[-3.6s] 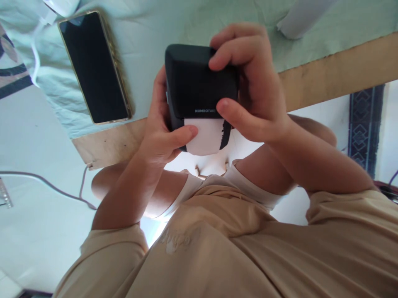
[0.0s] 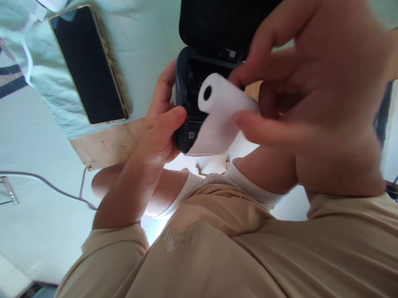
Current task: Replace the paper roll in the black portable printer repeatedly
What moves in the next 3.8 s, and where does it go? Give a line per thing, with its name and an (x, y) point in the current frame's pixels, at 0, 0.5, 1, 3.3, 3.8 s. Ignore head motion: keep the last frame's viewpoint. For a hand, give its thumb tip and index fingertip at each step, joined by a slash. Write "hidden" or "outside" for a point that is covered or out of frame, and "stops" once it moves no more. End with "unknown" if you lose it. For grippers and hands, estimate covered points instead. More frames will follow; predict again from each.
white paper roll with narrow core: (225, 101) (302, 41) hidden (258, 57) (258, 57)
thin paper roll with wide core: hidden hidden hidden (312, 67) (259, 127)
left hand: (176, 104)/(184, 65) (176, 102)/(182, 63) (178, 97)/(183, 64) (180, 94)/(181, 55) (180, 99)/(182, 61)
right hand: (230, 119)/(228, 91) (322, 19)/(285, 17) unknown

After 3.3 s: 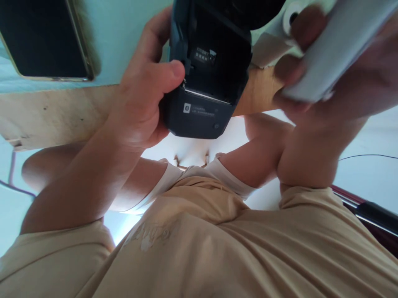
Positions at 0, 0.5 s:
thin paper roll with wide core: (339, 50) (269, 111)
right hand: (337, 50)/(286, 38) (268, 128)/(244, 93)

